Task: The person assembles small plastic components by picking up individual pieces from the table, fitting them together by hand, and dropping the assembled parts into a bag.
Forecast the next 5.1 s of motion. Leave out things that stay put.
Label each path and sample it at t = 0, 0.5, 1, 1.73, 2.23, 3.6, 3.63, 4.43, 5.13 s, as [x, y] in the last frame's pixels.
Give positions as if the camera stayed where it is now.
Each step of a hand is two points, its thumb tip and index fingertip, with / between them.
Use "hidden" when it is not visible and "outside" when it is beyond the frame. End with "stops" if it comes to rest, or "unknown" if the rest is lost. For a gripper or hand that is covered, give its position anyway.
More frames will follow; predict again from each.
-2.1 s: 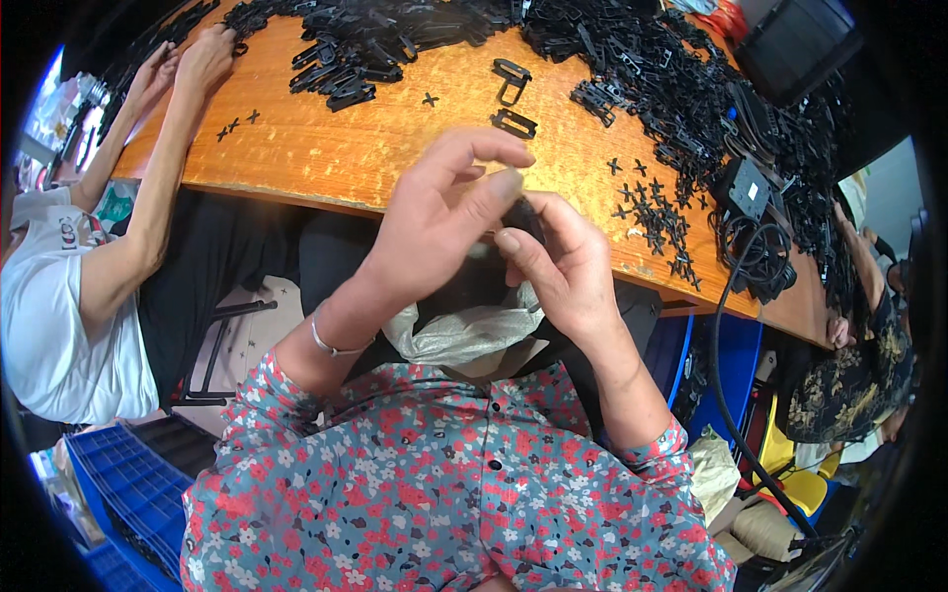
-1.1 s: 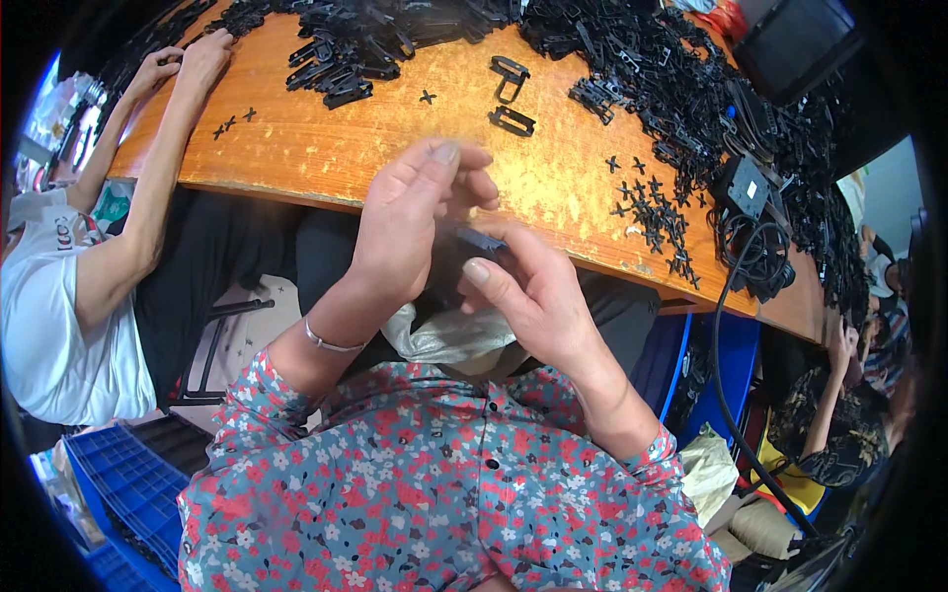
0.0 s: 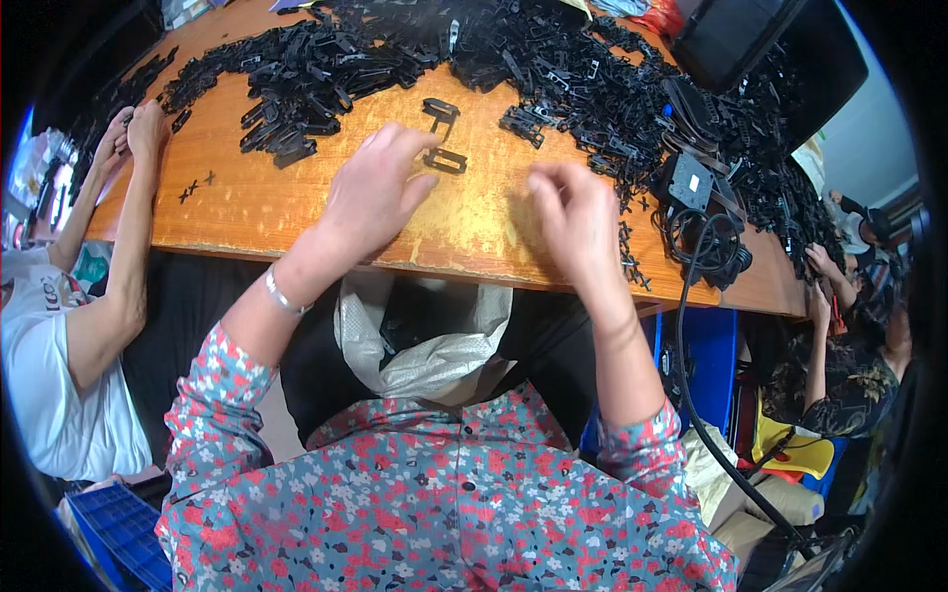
black rectangular plastic frame: [446, 161] [457, 167] [460, 167] [462, 169] [464, 171] [466, 176] [466, 178] [490, 210] [487, 210]
black plastic latch insert: hidden [536, 140] [557, 149] [500, 173] [478, 171] hidden hidden hidden hidden
left hand: [432, 177]/[432, 145] [443, 178]/[446, 152] [451, 174]/[450, 150] [448, 178]/[442, 159] [448, 180]/[445, 161] [454, 155]/[444, 154] [456, 162]/[447, 163] [483, 122]/[479, 113] [531, 73]/[538, 51]
right hand: [532, 185]/[536, 178] [539, 153]/[551, 150] [562, 157]/[572, 152] [512, 174]/[518, 168] [494, 167]/[497, 163] [484, 167]/[492, 166] [483, 168]/[492, 169] [499, 210]/[481, 205] [495, 217]/[474, 211]

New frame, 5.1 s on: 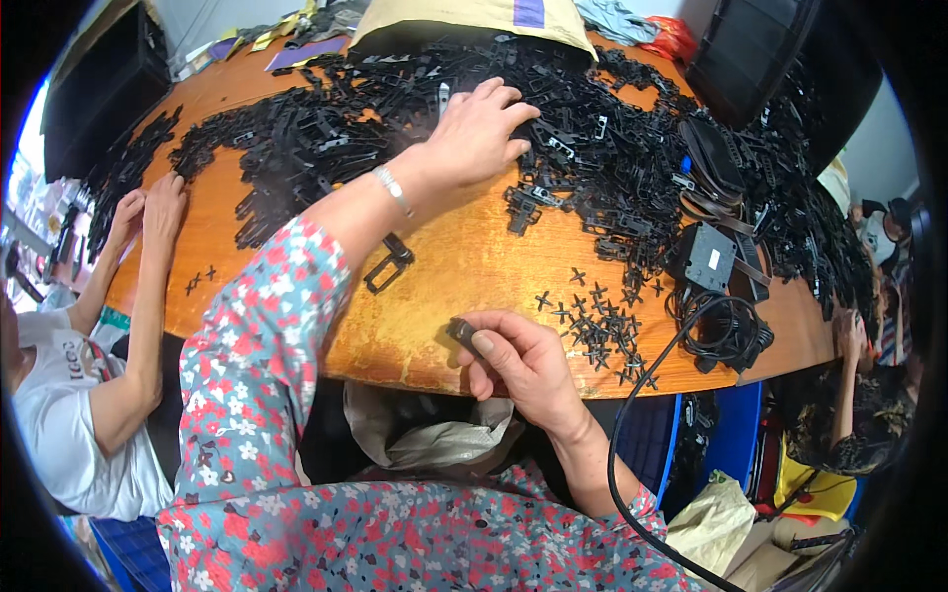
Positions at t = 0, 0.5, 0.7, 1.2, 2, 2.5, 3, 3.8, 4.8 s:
black rectangular plastic frame: [465, 334] [468, 332] [468, 333] [459, 336] [472, 322] [476, 322] [478, 323] [481, 322] [487, 328]
left hand: [524, 142]/[529, 114] [498, 163]/[496, 144] [490, 179]/[488, 163] [532, 141]/[543, 129] [443, 145]/[455, 128] [434, 172]/[433, 164] [430, 167]/[440, 165] [454, 190]/[460, 177] [440, 324]/[454, 272]
right hand: [479, 335]/[459, 324] [481, 335]/[462, 323] [481, 335]/[461, 324] [476, 337]/[453, 328] [486, 322]/[465, 313] [490, 319]/[470, 307] [490, 320]/[473, 305] [493, 320]/[474, 306] [507, 326]/[484, 310]

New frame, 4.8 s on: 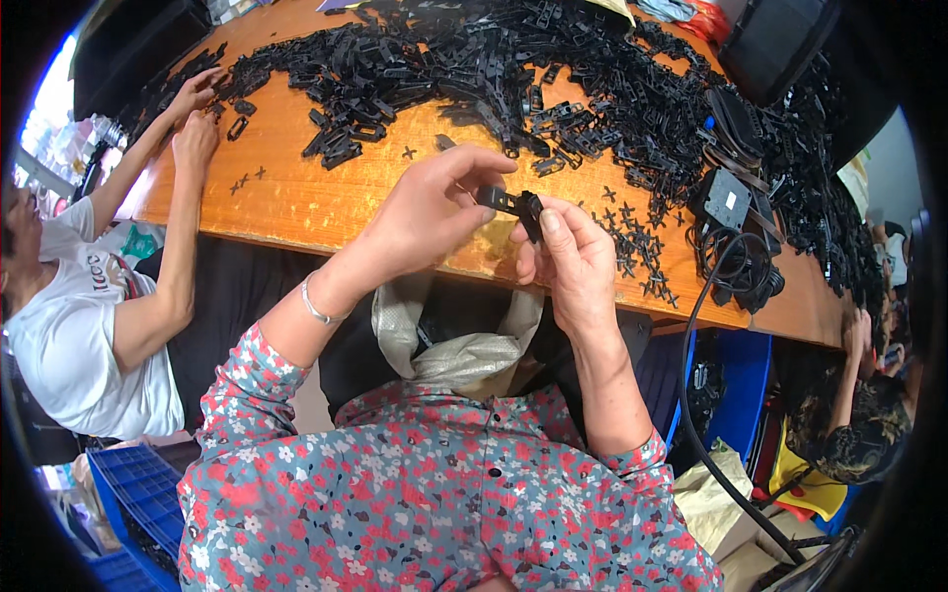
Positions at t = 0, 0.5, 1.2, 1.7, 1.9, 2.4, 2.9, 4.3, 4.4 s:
black rectangular plastic frame: [530, 216] [522, 238] [501, 245] [501, 248] [492, 246] [491, 254] hidden [489, 296] [483, 303]
black plastic latch lever: [499, 200] [481, 236] [487, 222] [484, 228] [480, 233] [472, 236] hidden hidden hidden
left hand: [487, 210]/[504, 165] [480, 218]/[484, 192] [476, 236]/[483, 208] [486, 251]/[491, 219] [490, 254]/[491, 219] [468, 242]/[479, 219] [503, 241]/[545, 263] [434, 179]/[433, 163] [434, 180]/[434, 163]
right hand: [550, 212]/[528, 202] [541, 231]/[514, 225] [489, 255]/[501, 231] [487, 263]/[511, 242] [484, 262]/[509, 240] [477, 272]/[481, 249] [475, 302]/[468, 284] [482, 299]/[482, 285] [475, 305]/[479, 287]

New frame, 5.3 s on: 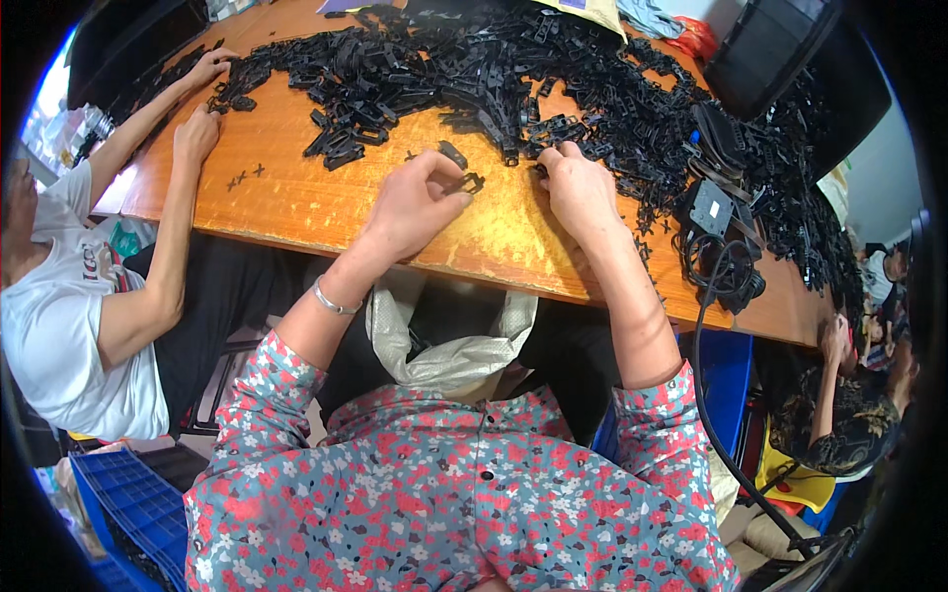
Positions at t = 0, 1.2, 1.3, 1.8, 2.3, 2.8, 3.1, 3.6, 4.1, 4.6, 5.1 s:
black rectangular plastic frame: [464, 184] [512, 212] [512, 212] [518, 221] [540, 240] [534, 255] [539, 237] [502, 246] [519, 233] [517, 242] [515, 242]
black plastic latch insert: [541, 172] [519, 211] [520, 211] hidden hidden hidden hidden hidden hidden hidden hidden
black plastic latch lever: hidden hidden hidden hidden hidden hidden [513, 162] [504, 214] [514, 214] [514, 224] [511, 226]
left hand: [459, 199]/[455, 181] [500, 215]/[505, 189] [500, 219]/[507, 190] [511, 230]/[526, 206] [538, 162]/[545, 143] [537, 138]/[542, 127] [517, 155]/[522, 132] [493, 225]/[507, 200] [521, 242]/[530, 197] [504, 249]/[525, 211] [511, 246]/[524, 214]
right hand: [557, 177]/[552, 163] [522, 215]/[526, 216] [522, 215]/[526, 212] [514, 231]/[515, 225] [546, 230]/[525, 233] [538, 249]/[518, 252] [537, 235]/[525, 224] [500, 254]/[507, 239] [513, 249]/[534, 231] [495, 261]/[515, 241] [496, 249]/[508, 228]

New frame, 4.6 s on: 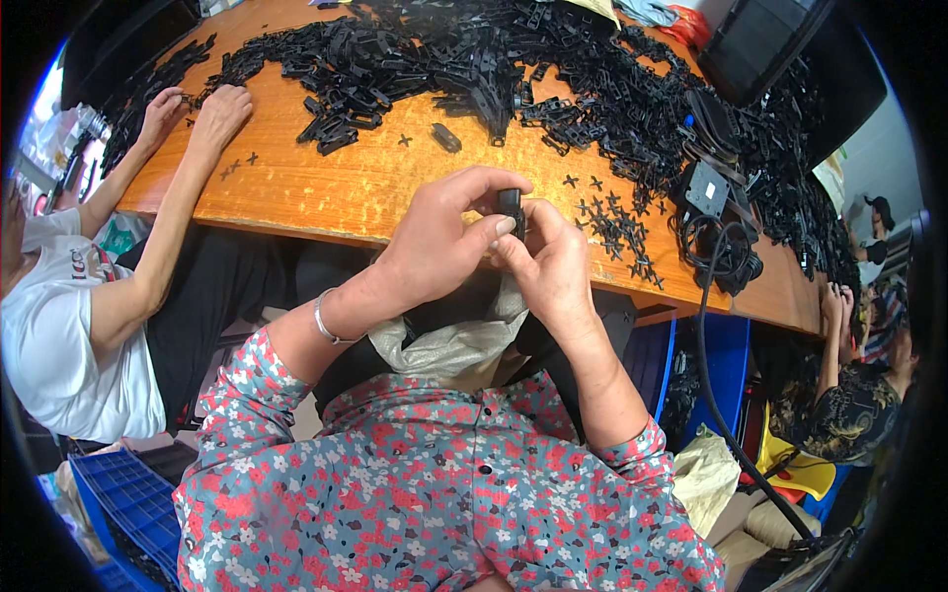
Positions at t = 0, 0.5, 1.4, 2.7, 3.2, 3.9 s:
black rectangular plastic frame: [512, 221] [510, 220] hidden [445, 249] [435, 283] hidden
black plastic latch insert: [446, 138] [446, 138] [446, 138] [446, 138] [446, 138] [466, 152]
left hand: [500, 226]/[520, 188] [507, 223]/[520, 191] [536, 212]/[576, 239] [439, 169]/[470, 177] [429, 179]/[446, 178] [460, 156]/[455, 142]
right hand: [491, 241]/[510, 221] [492, 228]/[503, 207] [484, 283]/[478, 259] [447, 270]/[440, 271] [453, 307]/[452, 283] [530, 242]/[530, 235]

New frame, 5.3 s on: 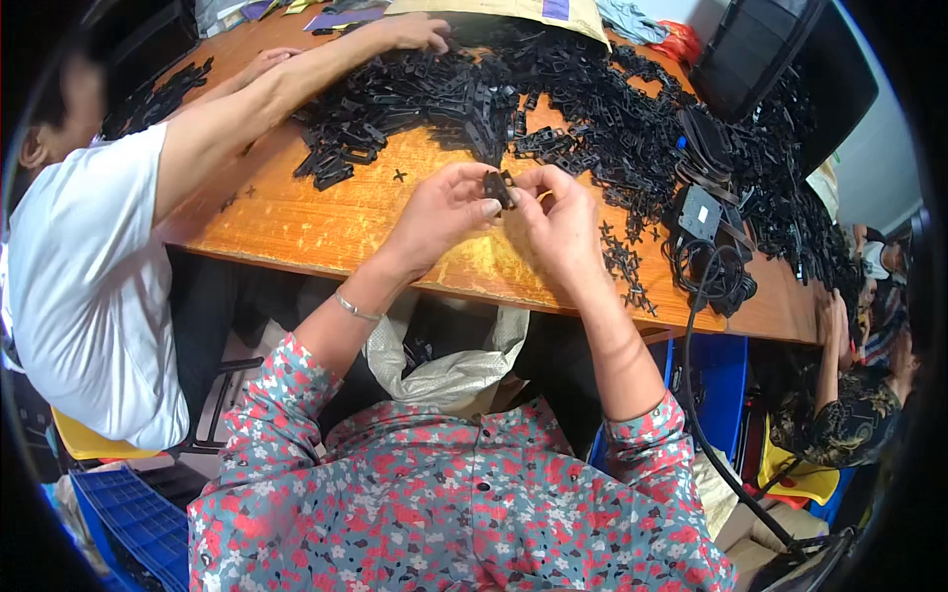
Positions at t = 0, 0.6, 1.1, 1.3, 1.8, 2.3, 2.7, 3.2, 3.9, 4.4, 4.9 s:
black plastic latch insert: [496, 189] [501, 208] [530, 237] [528, 257] [520, 279] [508, 288] [507, 285] [543, 250] [515, 240] [498, 260] hidden
black plastic latch lever: hidden hidden hidden hidden hidden hidden hidden [523, 170] [510, 219] [495, 246] hidden
left hand: [497, 203]/[496, 184] [499, 208]/[514, 194] [521, 163]/[531, 159] [529, 128]/[530, 118] [526, 141]/[535, 131] [522, 138]/[523, 134] [522, 152]/[517, 139] [526, 169]/[530, 155] [512, 252]/[517, 219] [494, 265]/[499, 242] [491, 230]/[535, 274]
right hand: [522, 193]/[528, 187] [504, 215]/[506, 213] [539, 229]/[526, 230] [537, 249]/[524, 250] [526, 273]/[513, 275] [516, 282]/[501, 283] [513, 279]/[499, 277] [546, 254]/[538, 238] [506, 261]/[524, 241] [482, 274]/[494, 244] [462, 304]/[456, 289]

